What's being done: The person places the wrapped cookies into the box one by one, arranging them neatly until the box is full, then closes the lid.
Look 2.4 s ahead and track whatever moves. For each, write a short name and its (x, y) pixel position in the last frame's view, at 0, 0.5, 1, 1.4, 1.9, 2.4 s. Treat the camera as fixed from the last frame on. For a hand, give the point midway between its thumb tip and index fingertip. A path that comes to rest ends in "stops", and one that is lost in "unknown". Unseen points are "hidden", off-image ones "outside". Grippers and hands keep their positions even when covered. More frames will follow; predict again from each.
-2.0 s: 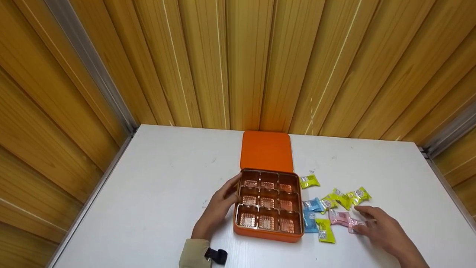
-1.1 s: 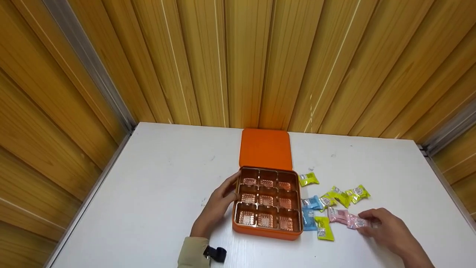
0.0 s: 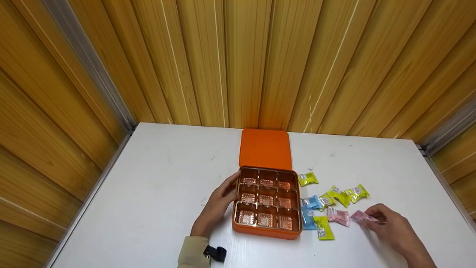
pink wrapped cookie: (364, 217) (363, 207) (349, 202) (340, 199) (325, 195) (308, 191)
right hand: (368, 221) (367, 211) (355, 206) (345, 202) (328, 196) (312, 193)

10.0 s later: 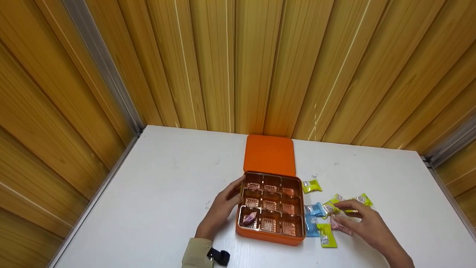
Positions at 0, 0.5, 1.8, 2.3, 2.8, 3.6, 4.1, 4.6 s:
pink wrapped cookie: (340, 225) (340, 225) (342, 222) (344, 222) (340, 220) (333, 212) (324, 207) (310, 205)
right hand: (338, 214) (341, 220) (344, 224) (343, 225) (342, 224) (336, 215) (327, 210) (312, 208)

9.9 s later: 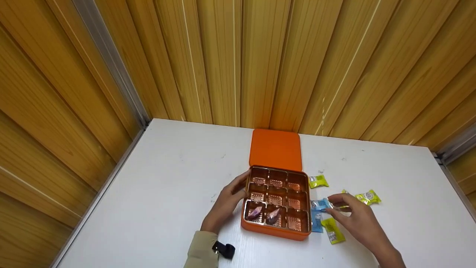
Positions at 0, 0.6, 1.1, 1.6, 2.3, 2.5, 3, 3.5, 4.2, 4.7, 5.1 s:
yellow-green wrapped cookie: (333, 231) (333, 231) (332, 228) (337, 220) (343, 217) (344, 218) (346, 219) (345, 215) (341, 210) (333, 205) (321, 200)
right hand: (331, 207) (334, 217) (335, 228) (339, 223) (345, 221) (346, 222) (349, 223) (348, 221) (343, 215) (336, 208) (324, 203)

